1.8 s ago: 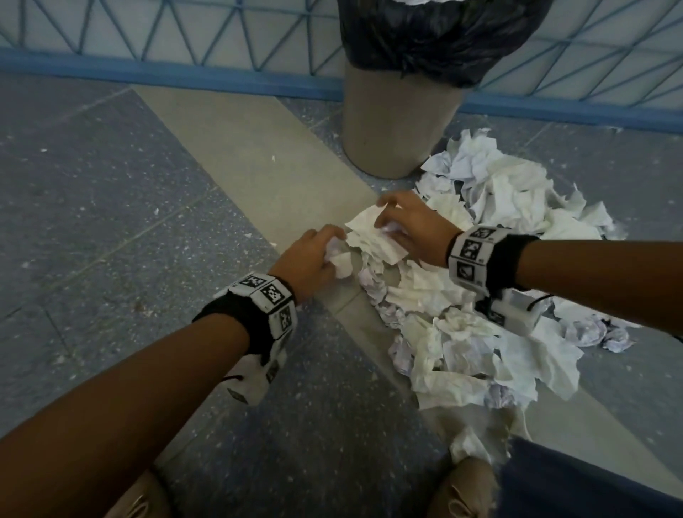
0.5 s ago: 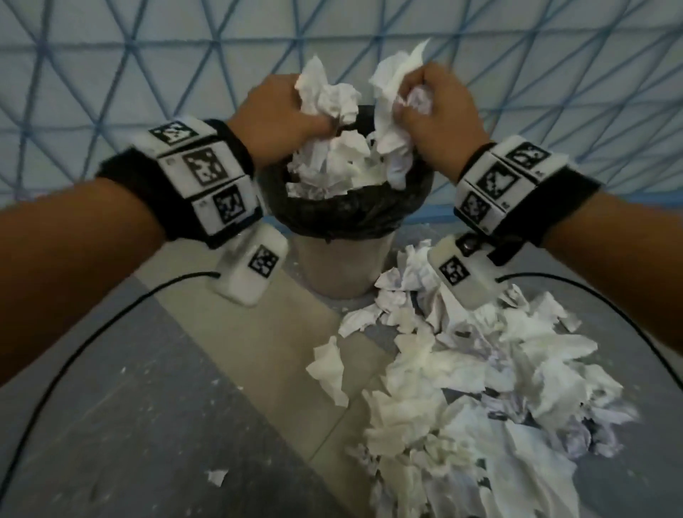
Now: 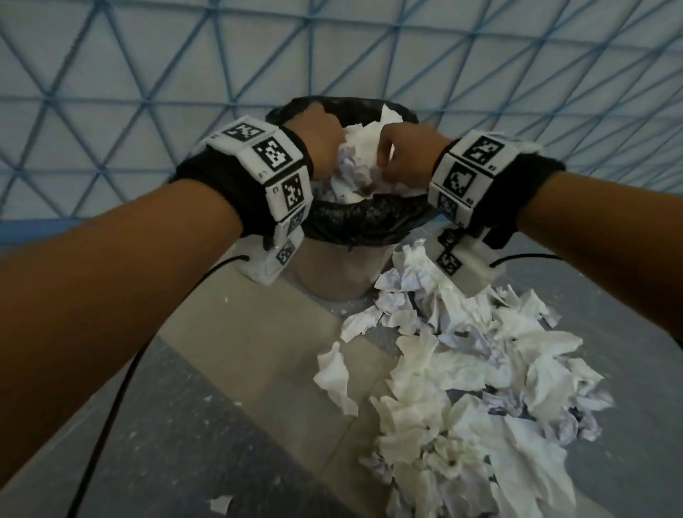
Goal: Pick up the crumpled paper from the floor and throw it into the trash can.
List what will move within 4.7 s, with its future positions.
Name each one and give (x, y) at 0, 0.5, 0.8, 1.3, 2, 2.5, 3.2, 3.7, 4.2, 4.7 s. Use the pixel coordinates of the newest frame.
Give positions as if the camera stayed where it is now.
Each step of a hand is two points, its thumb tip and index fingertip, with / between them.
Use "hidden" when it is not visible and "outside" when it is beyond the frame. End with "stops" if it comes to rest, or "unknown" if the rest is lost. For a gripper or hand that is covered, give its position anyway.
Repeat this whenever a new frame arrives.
small crumpled paper wad: (350, 162) (342, 151) (337, 144) (337, 144) (337, 144) hidden hidden hidden hidden hidden
creased white paper sheet: (374, 139) (397, 149) stops
narrow white paper scrap: (335, 379) (335, 379) (343, 390) (368, 330) (360, 321) (337, 119) (330, 157) hidden hidden hidden
bunch of crumpled white paper: (403, 278) (403, 278) (403, 278) (390, 298) (420, 300) (388, 129) (369, 156) (363, 164) stops
small crumpled paper wad: hidden hidden hidden hidden hidden hidden (424, 254) (424, 254) (423, 251) (415, 266)
left hand: (342, 156)/(333, 147) (354, 197)/(381, 195) (331, 409)/(355, 378) (366, 337)/(368, 317) (376, 308)/(393, 292) (347, 136)/(321, 89) (336, 138)/(335, 121) (322, 139)/(342, 104) (322, 369)/(340, 347) (404, 352)/(410, 314)
right hand: (382, 166)/(383, 149) (449, 153)/(441, 143) (440, 249)/(436, 249) (405, 303)/(397, 271) (421, 277)/(418, 272) (410, 109)/(419, 84) (396, 188)/(389, 167) (415, 124)/(398, 115) (424, 250)/(411, 247) (414, 271)/(414, 264)

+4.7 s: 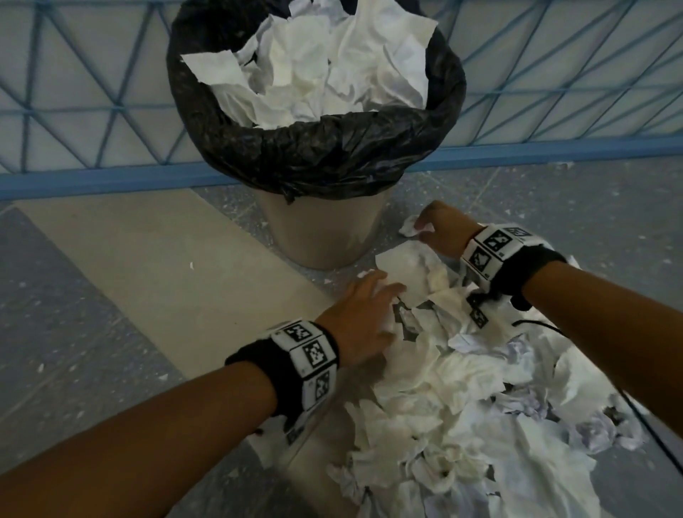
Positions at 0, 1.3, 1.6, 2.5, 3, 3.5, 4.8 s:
small crumpled paper wad: (414, 226) hidden outside hidden hidden hidden hidden
bunch of crumpled white paper: (406, 280) outside (324, 52) (306, 59) (342, 72) hidden hidden
handful of crumpled paper: hidden hidden hidden (375, 515) (375, 515) outside outside
left hand: (393, 333)/(405, 287) outside (311, 87)/(303, 62) (296, 88)/(275, 93) (291, 83)/(298, 55) outside outside
right hand: (417, 233)/(419, 223) outside (343, 44)/(358, 44) (341, 80)/(337, 58) (392, 49)/(394, 46) outside outside

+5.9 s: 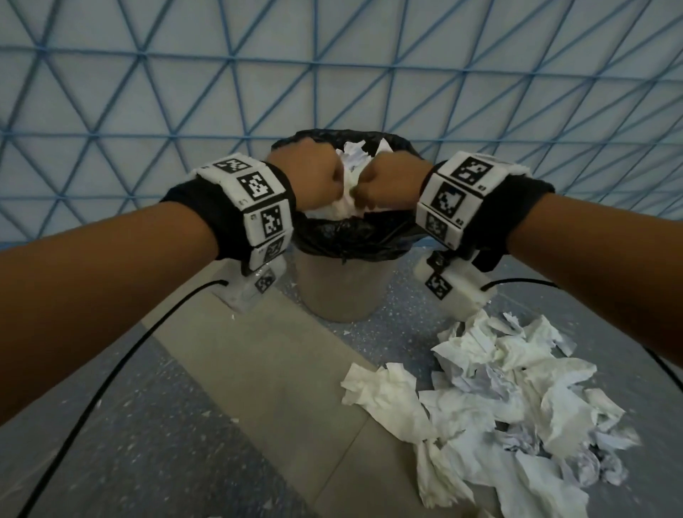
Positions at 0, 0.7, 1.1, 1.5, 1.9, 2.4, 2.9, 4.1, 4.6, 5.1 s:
handful of white paper sheets: (357, 176) (383, 193) hidden hidden hidden hidden hidden hidden hidden hidden
small lavender paper ball: hidden outside outside (472, 507) (462, 496) (439, 463) (368, 425) (390, 301) (345, 159) hidden
wrinkled white paper sheet: (386, 397) (386, 397) (386, 397) (386, 397) (386, 397) (386, 397) (374, 423) (379, 336) (352, 187) (346, 198)
bunch of creased white sheets: (539, 486) (539, 486) (539, 486) outside outside (473, 502) (441, 459) (443, 310) (376, 158) (375, 166)
left hand: (339, 182)/(336, 185) (421, 467)/(442, 468) outside (456, 515)/(472, 481) (460, 506)/(463, 479) (439, 474)/(447, 448) (369, 440)/(366, 410) (410, 327)/(415, 288) (354, 171)/(337, 146) (348, 193)/(340, 197)
right hand: (361, 190)/(372, 193) (484, 390)/(480, 390) outside outside outside (468, 517)/(448, 501) (468, 517)/(447, 476) (439, 300)/(431, 278) (390, 163)/(389, 142) (362, 198)/(373, 197)

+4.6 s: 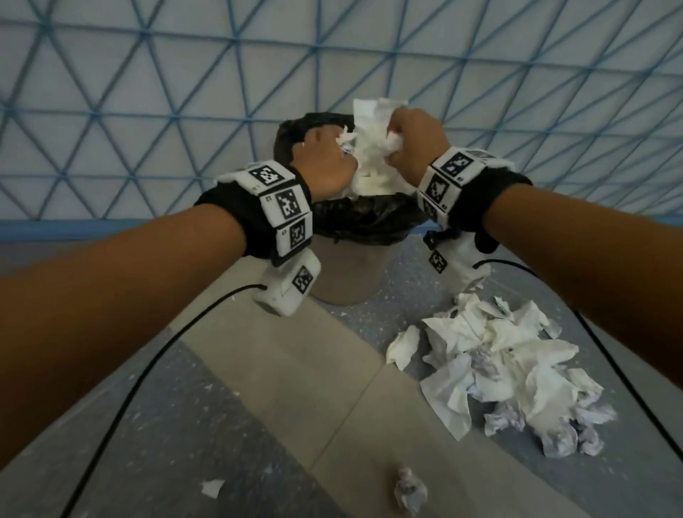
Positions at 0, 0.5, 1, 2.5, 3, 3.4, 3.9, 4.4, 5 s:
bunch of creased white sheets: (376, 144) (374, 152) (364, 169) (366, 163) (366, 163) hidden hidden hidden hidden
pointed white paper scrap: (402, 347) (402, 347) (402, 347) (453, 317) (436, 339) (504, 195) (359, 170) (364, 183) hidden
folded white paper sheet: (448, 393) (448, 393) (448, 393) (453, 371) (464, 378) (466, 273) (380, 147) (378, 177) (372, 165)
left hand: (354, 155)/(338, 131) (348, 176)/(340, 181) (343, 169)/(352, 153) (442, 351)/(471, 318) (421, 347)/(420, 341) (500, 210)/(487, 192) (347, 186)/(338, 193) (348, 198)/(348, 187) (478, 188)/(510, 198)
right hand: (389, 148)/(389, 128) (361, 182)/(371, 182) (369, 149)/(371, 161) (456, 371)/(465, 323) (473, 366)/(456, 343) (480, 259)/(474, 250) (388, 146)/(388, 122) (370, 199)/(374, 201) (512, 197)/(500, 192)

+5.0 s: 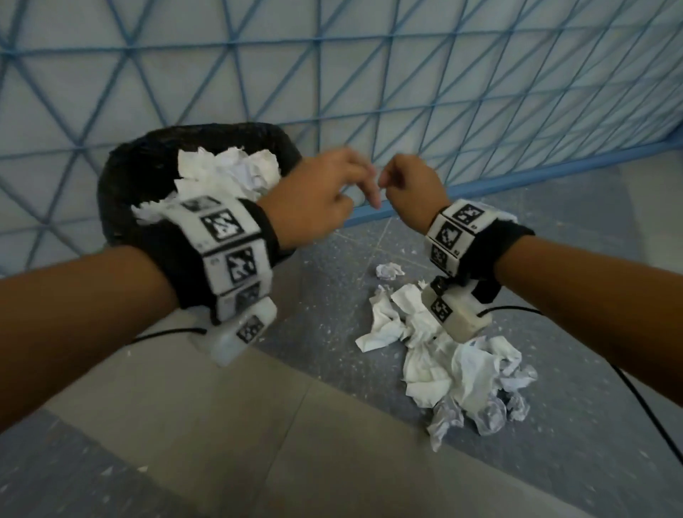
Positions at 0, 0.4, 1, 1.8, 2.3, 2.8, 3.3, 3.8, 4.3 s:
bunch of crumpled paper scraps: (381, 323) (393, 303) (390, 304) (406, 294) (386, 309) (370, 240) (199, 176) (189, 194) (210, 188)
crumpled white paper scrap: hidden (453, 290) (418, 282) (441, 304) (463, 272) (382, 175) (212, 167) (213, 175) (250, 181)
left hand: (337, 193)/(376, 195) (393, 342)/(404, 307) (394, 309)/(392, 298) (407, 299)/(402, 295) (385, 306)/(381, 300) (369, 245)/(366, 233) (202, 183)/(180, 162) (179, 207)/(196, 176) (176, 145)/(174, 141)
right hand: (394, 186)/(383, 183) (399, 320)/(397, 288) (413, 290)/(419, 277) (441, 307)/(434, 301) (450, 281)/(458, 276) (372, 183)/(380, 188) (209, 192)/(218, 175) (224, 208)/(219, 207) (279, 182)/(235, 163)

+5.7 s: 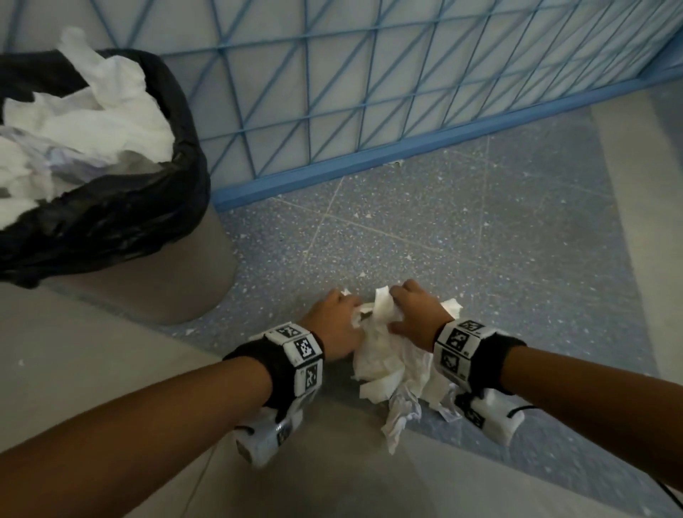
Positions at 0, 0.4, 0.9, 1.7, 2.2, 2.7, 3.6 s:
large crumpled white sheet: (376, 352) (363, 333) (286, 177) (130, 151) (156, 159) (91, 138) (91, 138)
twisted white paper piece: (384, 304) (396, 287) (342, 81) (54, 120) (75, 132) hidden hidden
left hand: (361, 330)/(360, 302) (349, 316)/(352, 306) (183, 181)/(183, 145) outside/(18, 152) (8, 154)/(59, 146) (129, 87)/outside (355, 369)/(362, 332)
right hand: (387, 325)/(389, 293) (391, 302)/(391, 295) (329, 117)/(325, 99) (4, 149)/(91, 160) (12, 142)/(71, 149) (153, 117)/(136, 97) (464, 358)/(462, 298)

